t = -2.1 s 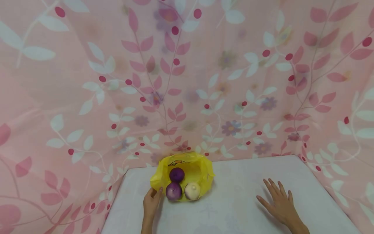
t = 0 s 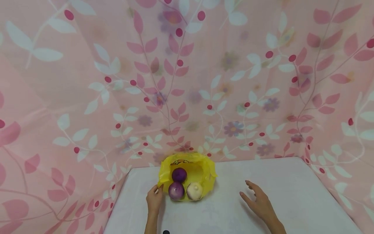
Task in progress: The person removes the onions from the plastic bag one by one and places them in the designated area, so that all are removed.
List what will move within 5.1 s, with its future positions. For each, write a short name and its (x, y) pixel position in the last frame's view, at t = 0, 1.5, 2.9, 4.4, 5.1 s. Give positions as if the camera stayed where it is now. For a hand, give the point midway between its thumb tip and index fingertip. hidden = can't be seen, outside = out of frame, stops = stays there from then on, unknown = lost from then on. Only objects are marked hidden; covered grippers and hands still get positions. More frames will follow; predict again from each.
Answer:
right hand: (242, 188) (214, 192) (202, 191) (196, 191) (195, 192)

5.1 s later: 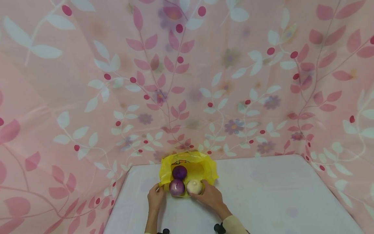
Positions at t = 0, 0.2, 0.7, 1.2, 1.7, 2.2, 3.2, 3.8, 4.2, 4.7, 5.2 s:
white onion: (194, 188) (194, 188) (194, 187) (196, 188) (196, 189) (200, 187) (206, 186) (212, 184) (219, 181) (223, 181) (229, 181)
right hand: (195, 190) (194, 189) (194, 190) (196, 190) (197, 193) (199, 190) (206, 188) (213, 186) (219, 184) (224, 183) (229, 182)

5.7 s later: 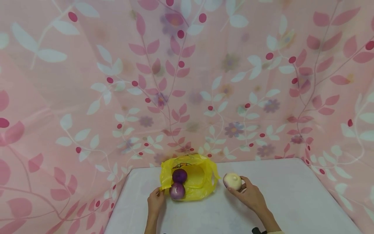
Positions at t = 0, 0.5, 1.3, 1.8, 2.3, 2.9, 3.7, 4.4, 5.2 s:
white onion: (233, 182) (235, 181) (237, 179) (240, 178) (244, 177) stops
right hand: (234, 184) (237, 183) (239, 182) (242, 182) (246, 181) (246, 182) (250, 183) (251, 180) (242, 180)

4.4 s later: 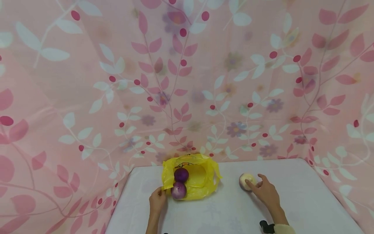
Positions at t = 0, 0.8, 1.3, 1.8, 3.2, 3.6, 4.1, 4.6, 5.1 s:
right hand: (253, 180) (243, 180) (234, 182) (227, 183) (207, 186) (203, 187) (197, 188) (191, 188) (187, 189)

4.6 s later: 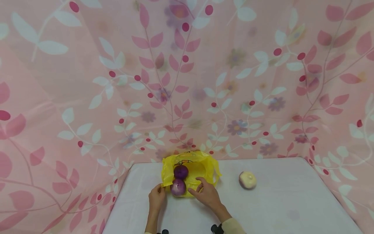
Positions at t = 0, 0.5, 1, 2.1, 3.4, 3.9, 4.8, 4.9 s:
light purple onion: (178, 188) (178, 188) (178, 188) (179, 187) (181, 189) (184, 188) (191, 187) (191, 186)
right hand: (191, 186) (187, 187) (183, 189) (178, 190) (180, 192) (184, 192) (190, 190) (191, 190)

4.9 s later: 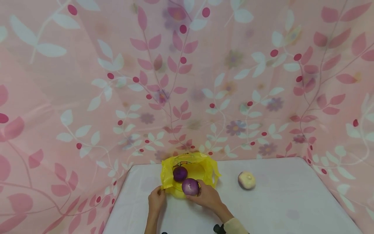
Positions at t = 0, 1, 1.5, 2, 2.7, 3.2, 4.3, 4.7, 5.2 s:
light purple onion: (191, 187) (197, 186) (201, 185) (204, 185) (209, 184) (215, 182) (230, 178) (234, 177) (241, 175)
right hand: (190, 191) (197, 190) (201, 189) (204, 189) (209, 187) (215, 186) (230, 181) (235, 180) (242, 179)

